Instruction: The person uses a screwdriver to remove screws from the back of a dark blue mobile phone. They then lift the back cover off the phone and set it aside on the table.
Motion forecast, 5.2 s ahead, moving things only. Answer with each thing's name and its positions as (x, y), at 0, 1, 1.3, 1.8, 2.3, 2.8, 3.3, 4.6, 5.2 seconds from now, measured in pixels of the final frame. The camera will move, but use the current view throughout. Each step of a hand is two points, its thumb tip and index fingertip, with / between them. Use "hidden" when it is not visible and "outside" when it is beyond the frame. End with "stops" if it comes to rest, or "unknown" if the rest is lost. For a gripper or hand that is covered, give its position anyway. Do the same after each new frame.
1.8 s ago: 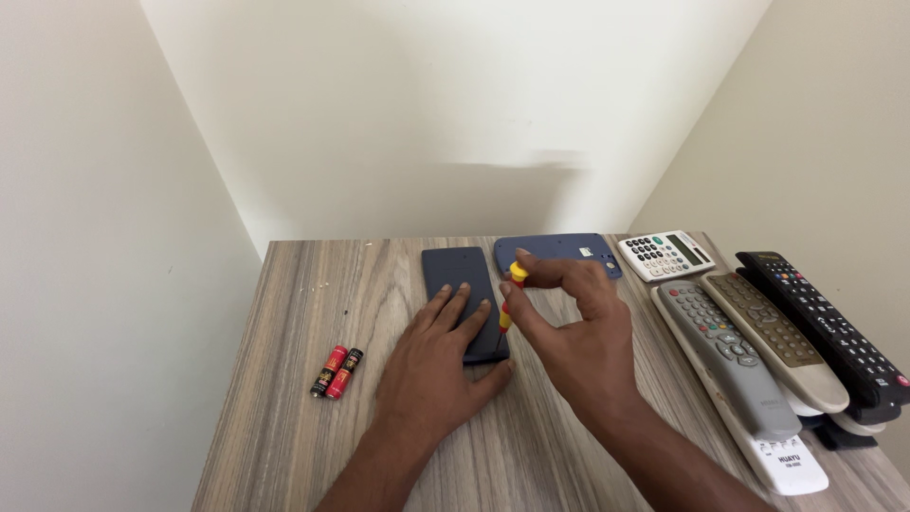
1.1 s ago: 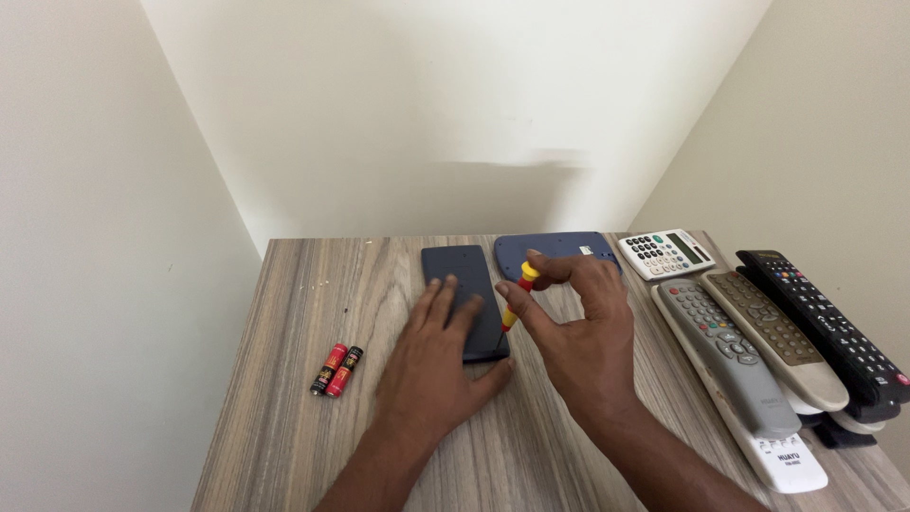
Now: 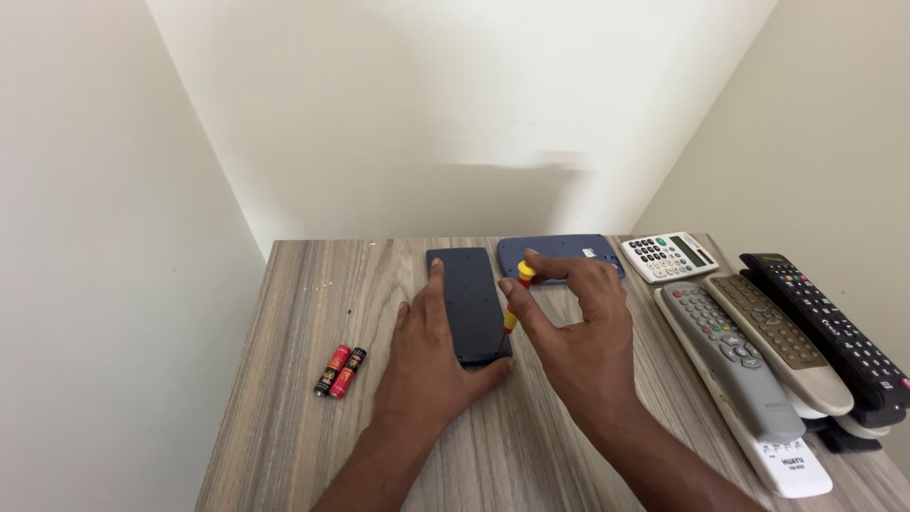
red and yellow screwdriver: (516, 300) (516, 301) (515, 300) (510, 304) (513, 302) (513, 305) (518, 302) (536, 285) (533, 351)
left hand: (510, 368)/(432, 259) (511, 374)/(424, 263) (512, 375)/(425, 265) (512, 375)/(423, 266) (514, 376)/(426, 267) (514, 375)/(426, 268) (512, 373)/(457, 289) (511, 375)/(456, 290) (500, 393)/(469, 305)
right hand: (506, 293)/(527, 276) (503, 295)/(529, 279) (512, 291)/(528, 271) (502, 302)/(517, 265) (516, 299)/(518, 256) (506, 301)/(513, 267) (511, 304)/(526, 260) (548, 275)/(568, 214) (499, 371)/(500, 348)

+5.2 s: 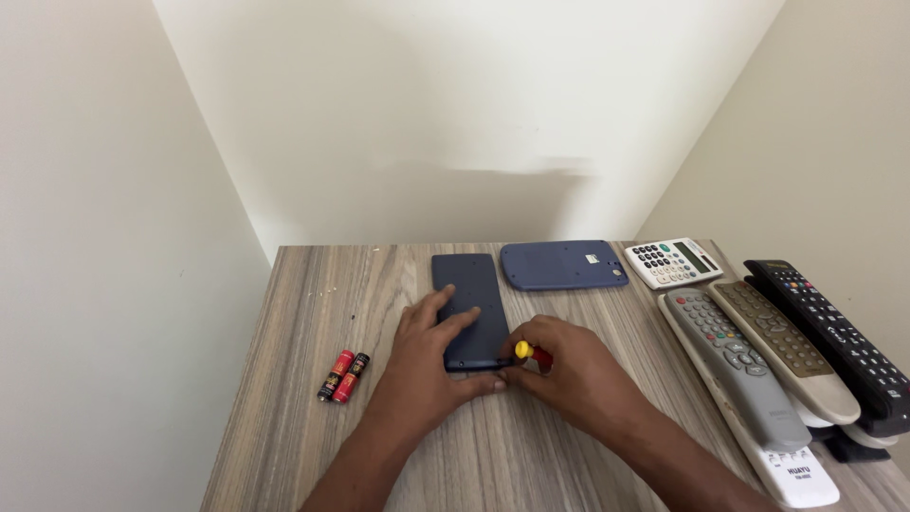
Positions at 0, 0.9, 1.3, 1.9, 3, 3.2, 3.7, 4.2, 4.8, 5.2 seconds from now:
red and yellow screwdriver: (537, 356) (520, 351) (529, 364) (522, 358) (544, 360) (538, 362) (513, 363) (529, 327) (373, 287) (388, 272)
dark blue phone-like device: (472, 310) (472, 310) (471, 309) (471, 310) (468, 302) (468, 302) (470, 302) (471, 311) (467, 289) (466, 264)
left hand: (504, 397)/(474, 309) (501, 387)/(473, 314) (499, 383)/(474, 312) (497, 379)/(474, 310) (495, 360)/(471, 307) (494, 356)/(468, 304) (490, 355)/(469, 309) (494, 368)/(473, 317) (490, 384)/(475, 341) (487, 381)/(469, 350)
right hand: (503, 375)/(504, 352) (508, 372)/(504, 357) (510, 375)/(507, 363) (509, 379)/(510, 355) (520, 373)/(533, 364) (511, 378)/(525, 365) (501, 375)/(511, 366) (487, 339)/(509, 311) (361, 320)/(370, 289) (369, 293)/(380, 280)

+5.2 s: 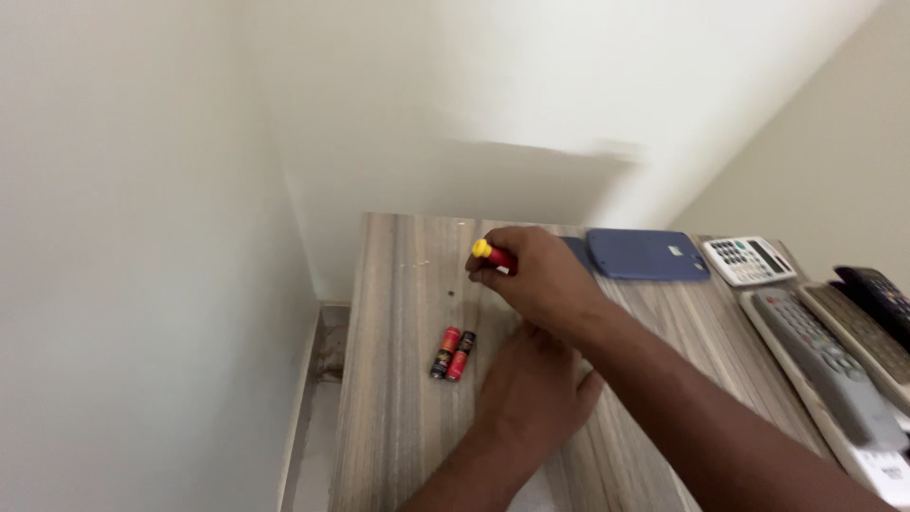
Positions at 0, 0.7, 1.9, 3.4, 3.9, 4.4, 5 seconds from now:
red and yellow screwdriver: (496, 256) (679, 253) (632, 261) (625, 258) (619, 258) (632, 253) (630, 247)
dark blue phone-like device: (576, 255) (575, 304) (586, 301) (588, 300) (588, 302) (585, 300) (586, 294)
left hand: (597, 375)/(572, 341) (619, 359)/(545, 272) (636, 372)/(533, 257) (639, 370)/(537, 261) (638, 370)/(538, 263) (636, 368)/(535, 263) (636, 358)/(534, 256)
right hand: (478, 277)/(485, 264) (704, 232)/(674, 237) (628, 259)/(638, 217) (629, 244)/(631, 223) (630, 249)/(624, 213) (621, 253)/(643, 220) (609, 253)/(645, 211)

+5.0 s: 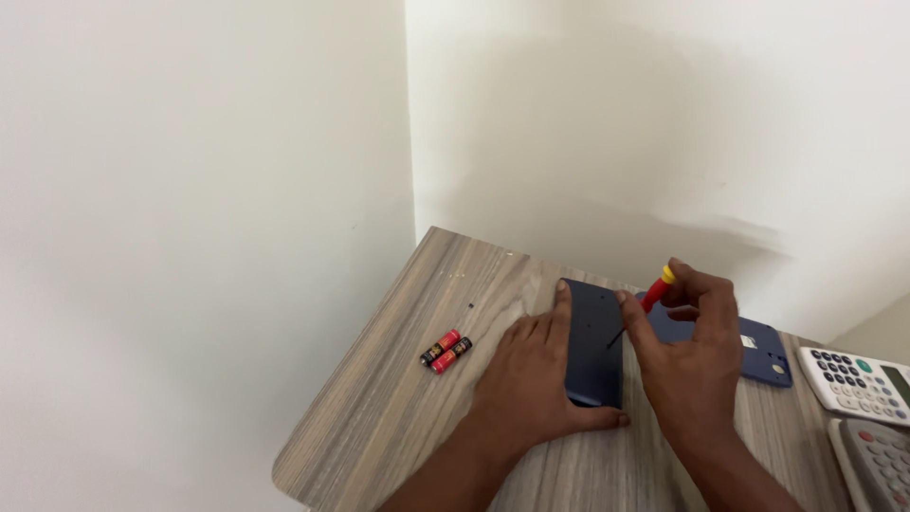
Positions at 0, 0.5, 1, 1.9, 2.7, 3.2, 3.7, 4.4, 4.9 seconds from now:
red and yellow screwdriver: (646, 302) (642, 305) (646, 306) (650, 301) (653, 310) (645, 308) (660, 306) (653, 305) (665, 305)
right hand: (620, 301)/(673, 268) (636, 286)/(664, 270) (640, 277)/(669, 271) (655, 294)/(665, 274) (637, 301)/(655, 279) (646, 307)/(652, 281) (633, 291)/(667, 291) (654, 294)/(662, 268) (637, 297)/(668, 281)

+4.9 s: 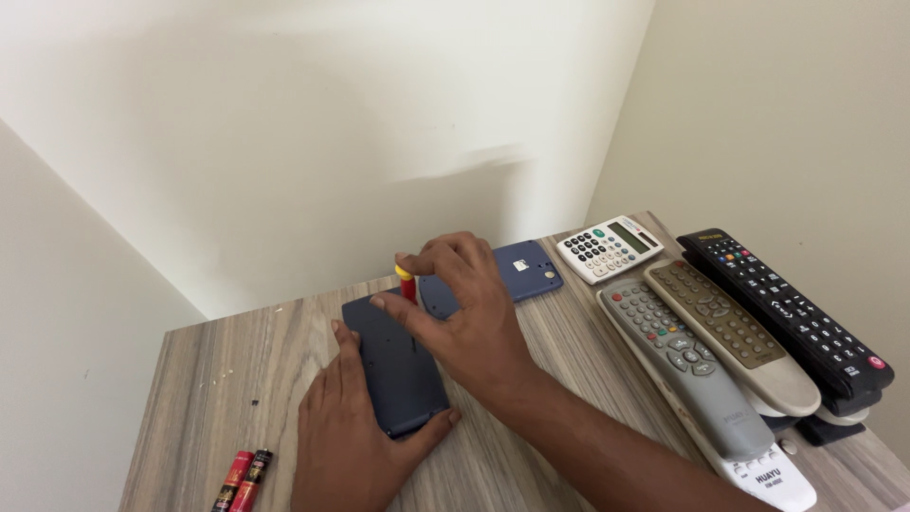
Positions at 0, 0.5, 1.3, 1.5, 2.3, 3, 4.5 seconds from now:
dark blue phone-like device: (397, 360) (395, 359) (392, 359) (391, 360) (388, 362) (385, 367) (380, 371)
left hand: (453, 416)/(336, 321) (452, 418)/(337, 322) (451, 415)/(333, 324) (451, 416)/(331, 322) (451, 423)/(326, 329) (429, 432)/(293, 339) (420, 444)/(296, 351)
right hand: (380, 306)/(401, 273) (393, 294)/(401, 265) (379, 301)/(397, 265) (377, 291)/(394, 266) (389, 286)/(407, 276) (403, 297)/(409, 254) (387, 303)/(403, 273)

